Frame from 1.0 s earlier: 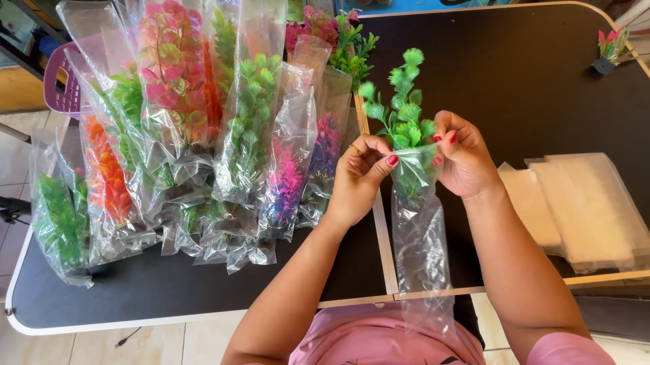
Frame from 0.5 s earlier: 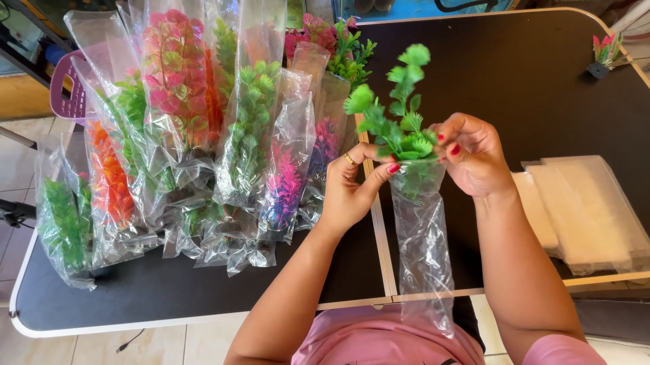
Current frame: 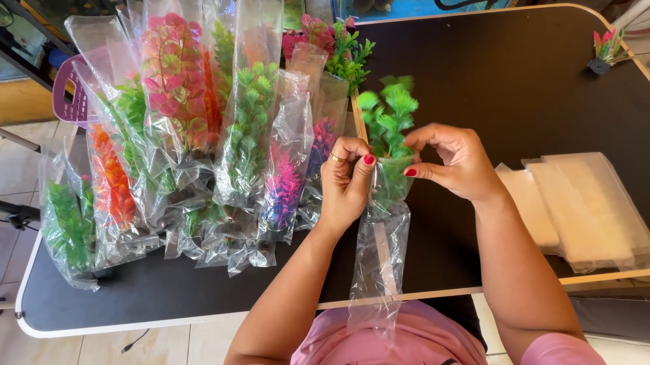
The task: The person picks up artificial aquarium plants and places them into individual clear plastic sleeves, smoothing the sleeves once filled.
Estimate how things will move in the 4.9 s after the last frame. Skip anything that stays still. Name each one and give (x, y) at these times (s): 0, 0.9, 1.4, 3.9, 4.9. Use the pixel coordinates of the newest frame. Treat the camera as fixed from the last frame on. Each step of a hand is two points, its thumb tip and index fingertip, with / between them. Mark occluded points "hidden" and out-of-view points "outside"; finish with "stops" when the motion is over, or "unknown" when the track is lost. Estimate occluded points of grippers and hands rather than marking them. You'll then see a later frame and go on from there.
green artificial aquarium plant: (388, 144) (424, 129) (465, 82) (462, 183) (419, 215)
clear plastic sleeve: (381, 248) (407, 227) (432, 162) (508, 139) (444, 183)
left hand: (371, 153)/(368, 160) (406, 153)/(403, 155) (457, 74)/(446, 80) (429, 214)/(427, 215) (393, 264)/(388, 245)
right hand: (404, 172)/(405, 146) (438, 146)/(442, 144) (478, 79)/(506, 73) outside/(605, 17) (491, 60)/(489, 63)

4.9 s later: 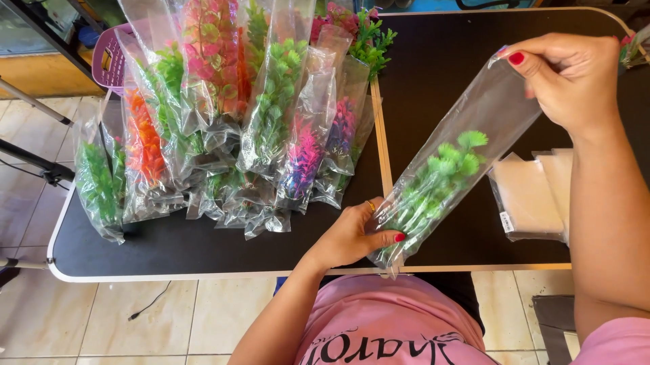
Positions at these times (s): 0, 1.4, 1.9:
green artificial aquarium plant: (431, 193) (396, 228) (354, 164)
clear plastic sleeve: (457, 162) (420, 202) (383, 131)
left hand: (402, 237)/(398, 221) (362, 270)/(361, 255) (315, 227)/(311, 206)
right hand: (511, 46)/(509, 50) (490, 127)/(485, 124) (503, 144)/(504, 136)

